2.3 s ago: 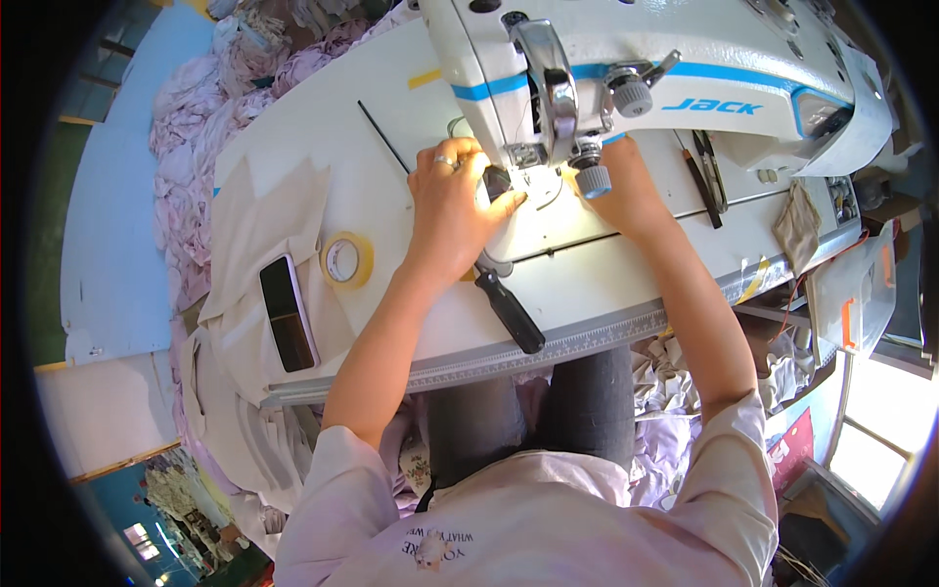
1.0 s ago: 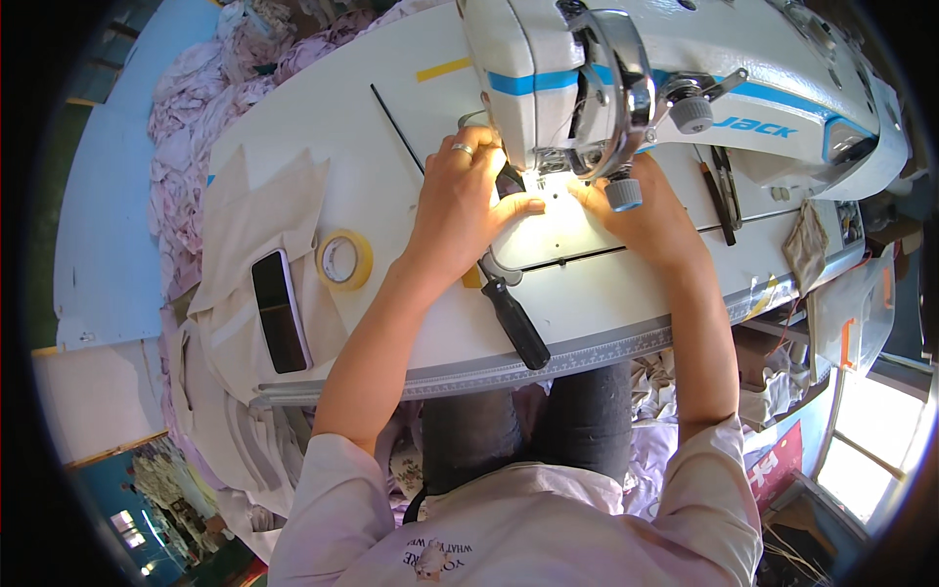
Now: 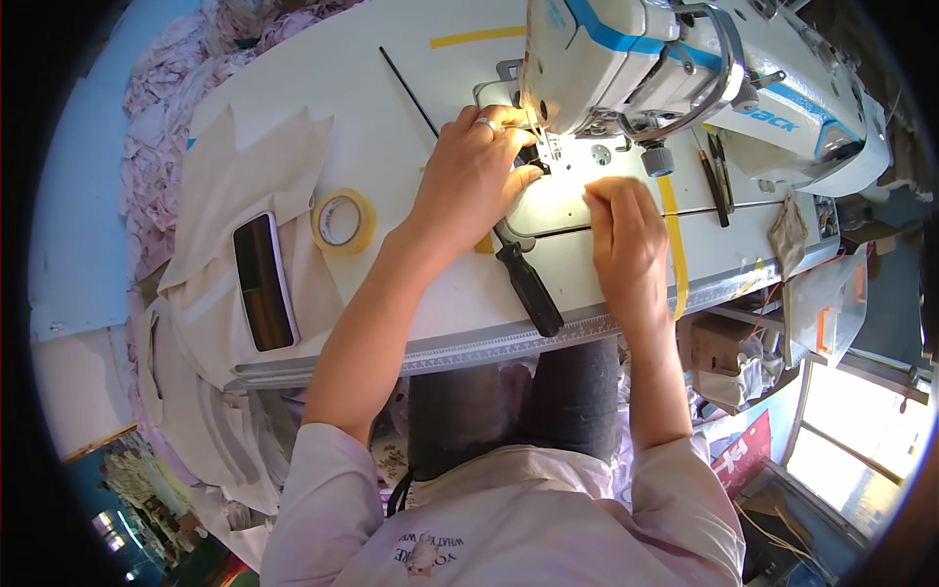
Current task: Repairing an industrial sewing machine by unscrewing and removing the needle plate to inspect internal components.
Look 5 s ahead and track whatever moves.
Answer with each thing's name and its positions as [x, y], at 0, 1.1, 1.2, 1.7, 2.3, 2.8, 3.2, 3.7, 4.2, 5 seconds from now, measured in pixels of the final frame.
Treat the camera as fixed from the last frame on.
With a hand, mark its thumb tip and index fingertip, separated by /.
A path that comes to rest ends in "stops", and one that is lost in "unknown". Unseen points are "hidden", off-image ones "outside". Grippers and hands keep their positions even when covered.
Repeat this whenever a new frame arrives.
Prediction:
long black-handled screwdriver: [500, 242] [500, 242] [490, 217] [717, 299] [774, 110] [734, 44] [737, 49] [740, 66] [748, 61] [758, 61]
left hand: [531, 173]/[527, 143] [519, 170]/[522, 147] [471, 147]/[486, 127] [511, 172]/[509, 169] [582, 204]/[585, 193] [571, 147]/[578, 136] [574, 152]/[573, 141] [575, 155]/[571, 145] [582, 156]/[572, 147] [585, 158]/[581, 152]
right hand: [591, 202]/[594, 194] [591, 194]/[587, 165] [588, 218]/[594, 186] [821, 382]/[830, 346] [768, 129]/[717, 102] [740, 79]/[700, 40] [745, 77]/[706, 31] [757, 117]/[727, 79] [741, 98]/[737, 98] [744, 67]/[747, 92]

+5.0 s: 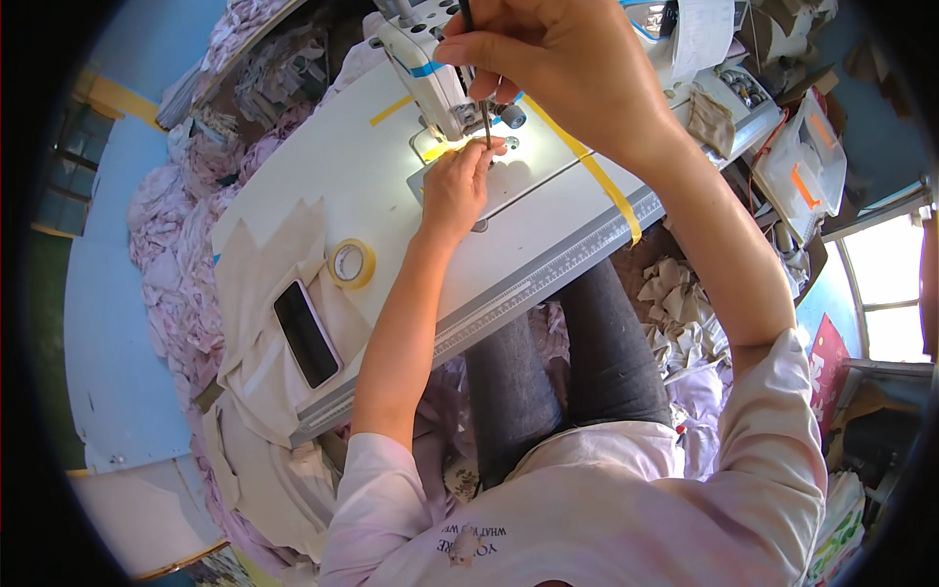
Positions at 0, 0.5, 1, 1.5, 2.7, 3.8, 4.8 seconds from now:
long black-handled screwdriver: [469, 29] [456, 28] [470, 28] [460, 28] [455, 27] [491, 40] [593, 5]
left hand: [500, 151]/[496, 149] [499, 145]/[495, 144] [493, 148]/[484, 148] [492, 150]/[486, 149] [490, 148]/[482, 149] [498, 152]/[498, 145] [499, 162]/[510, 135]
right hand: [452, 42]/[477, 47] [440, 44]/[488, 39] [453, 38]/[497, 34] [444, 46]/[476, 52] [453, 42]/[478, 40] outside unknown

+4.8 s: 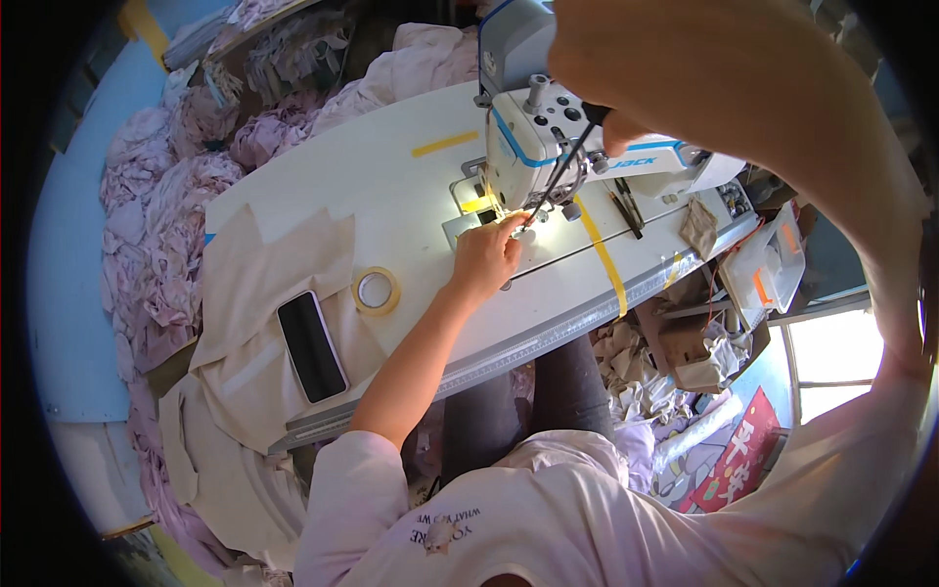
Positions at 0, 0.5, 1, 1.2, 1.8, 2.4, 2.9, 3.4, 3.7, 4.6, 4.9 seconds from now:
long black-handled screwdriver: [581, 141] [718, 374] [717, 351] [709, 336] hidden hidden hidden hidden hidden hidden hidden
metal slide plate: [459, 230] [459, 230] [459, 230] [459, 230] [459, 230] [459, 230] [459, 230] [435, 269] stops
left hand: [473, 263]/[486, 241] [447, 280]/[458, 271] [424, 300]/[433, 291] [413, 308]/[422, 300] [443, 266]/[421, 246] [449, 299]/[451, 298] [444, 336]/[443, 317] [399, 273]/[405, 270] [423, 271]/[425, 263] [395, 180]/[408, 199] [409, 135]/[418, 164]
right hand: [767, 55]/[767, 48] [769, 391]/[776, 371] [743, 360]/[747, 361] [745, 339]/[749, 337] [709, 333]/[709, 327] [613, 345]/[609, 337] [506, 293]/[488, 284] [511, 299]/[503, 283] [505, 306]/[496, 290] [471, 263]/[453, 258] [456, 247]/[439, 252]

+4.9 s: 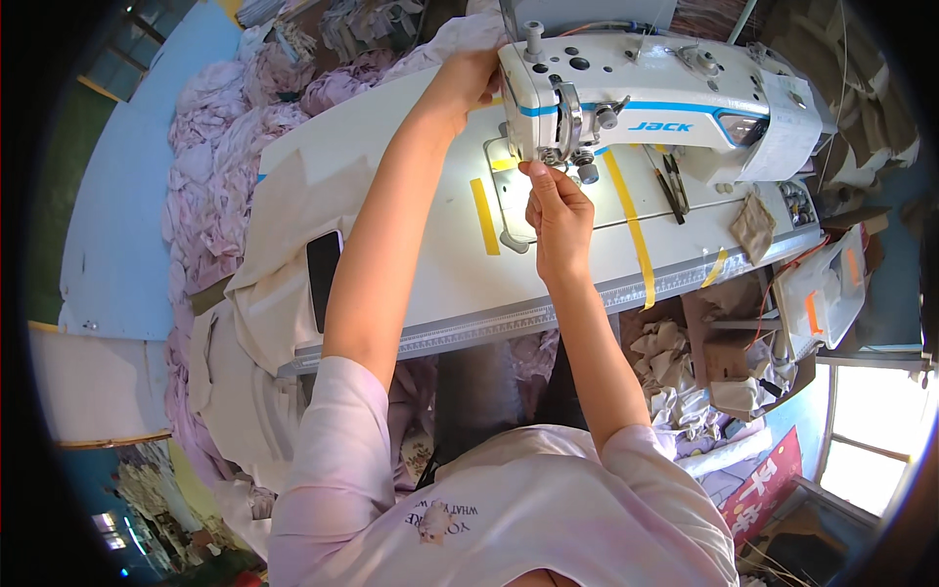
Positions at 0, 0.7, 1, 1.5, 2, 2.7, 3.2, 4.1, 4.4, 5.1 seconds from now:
black thread snips: [675, 183] [675, 183] [675, 183] [675, 183] [675, 183] [674, 168] [691, 218] [622, 274] [671, 238] [736, 186]
left hand: [508, 44]/[514, 75] [496, 168]/[493, 170] [501, 176]/[499, 175] [502, 175]/[498, 174] [532, 198]/[532, 190] [553, 228]/[551, 223] [553, 231]/[551, 228] [559, 230]/[554, 225] [545, 213]/[543, 210] [528, 201]/[517, 202]
right hand: [539, 165]/[521, 168] [542, 181]/[529, 186] [552, 172]/[541, 176] [564, 170]/[562, 176] [557, 229]/[560, 227] [681, 181]/[691, 188] [689, 222]/[688, 223] [625, 263]/[606, 250] [652, 402]/[661, 398] [734, 188]/[741, 186]

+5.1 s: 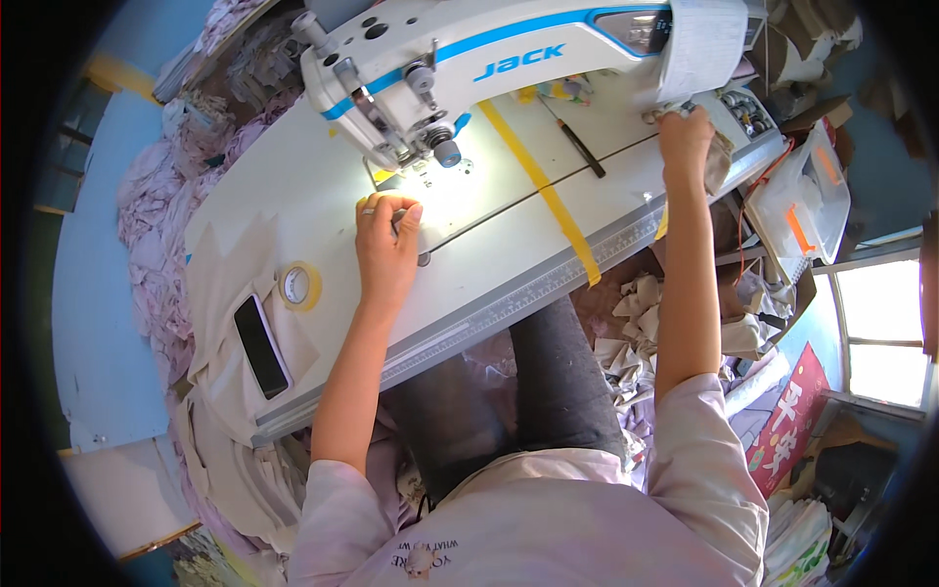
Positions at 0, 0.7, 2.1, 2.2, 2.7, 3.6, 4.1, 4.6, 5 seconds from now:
small dark-handled screwdriver: [577, 144] [770, 174] [486, 172] [465, 171] [435, 169] hidden hidden hidden hidden
left hand: [420, 206]/[411, 211] [369, 208]/[368, 203] [430, 184]/[416, 186] [434, 186]/[421, 187] [432, 190]/[422, 186] [437, 198]/[427, 185] [437, 197]/[426, 185] [430, 199]/[425, 180] [433, 198]/[428, 177]
right hand: [666, 114]/[675, 111] [746, 181]/[748, 182] [512, 183]/[509, 173] [494, 176]/[488, 163] [479, 171]/[472, 158] [507, 170]/[501, 158] [501, 172]/[493, 156] [517, 170]/[507, 148] [489, 172]/[477, 149]

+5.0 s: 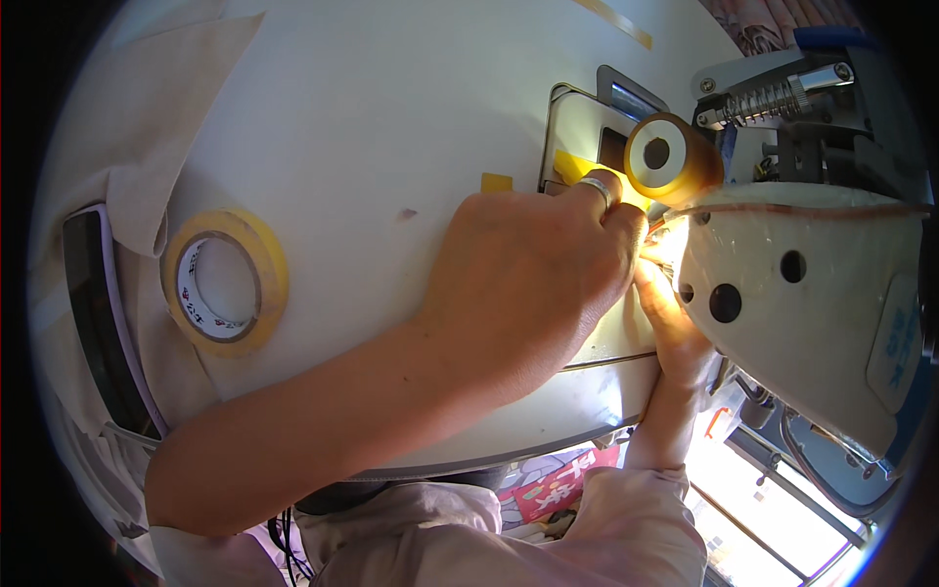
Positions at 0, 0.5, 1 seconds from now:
yellow tape roll: [225, 282] [225, 282] [395, 422]
left hand: [587, 262]/[605, 224] [570, 233]/[588, 212] [541, 448]/[566, 370]
right hand: [639, 266]/[660, 235] [650, 272]/[667, 250] [665, 332]/[667, 315]

